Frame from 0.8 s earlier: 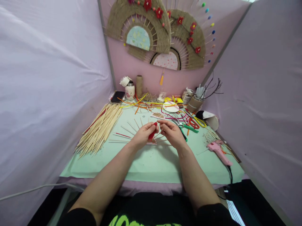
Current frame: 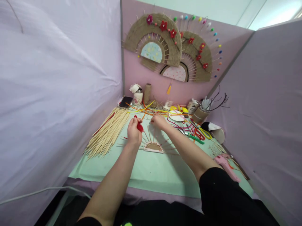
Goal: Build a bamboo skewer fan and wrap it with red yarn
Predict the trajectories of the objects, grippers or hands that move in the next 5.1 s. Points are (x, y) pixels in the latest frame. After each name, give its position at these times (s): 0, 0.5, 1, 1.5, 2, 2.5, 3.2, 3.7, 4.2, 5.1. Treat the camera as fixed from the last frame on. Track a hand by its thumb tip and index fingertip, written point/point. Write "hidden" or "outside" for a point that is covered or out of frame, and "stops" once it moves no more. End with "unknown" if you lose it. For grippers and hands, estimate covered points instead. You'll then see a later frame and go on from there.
red yarn tassel: (139, 126) (146, 128) (156, 130) (158, 137) (156, 139) (160, 144) (150, 133) (156, 139) (166, 138) (167, 142)
small rubber band: (152, 121) (154, 122) (159, 132) (163, 136) (166, 140) hidden hidden hidden hidden hidden
left hand: (136, 115)/(139, 121) (146, 118)/(147, 124) (157, 129)/(157, 134) (161, 125)/(159, 133) (163, 130)/(156, 136) (169, 132)/(164, 137) (155, 121)/(150, 129) (163, 129)/(156, 137) (172, 138)/(163, 143) (172, 142)/(165, 147)
right hand: (150, 122)/(150, 120) (152, 122)/(152, 125) (159, 132)/(158, 134) (162, 132)/(163, 134) (169, 144)/(167, 144) (166, 133)/(165, 128) (172, 131)/(174, 123) (172, 134)/(173, 123) (163, 140)/(164, 134) (164, 144)/(163, 142)

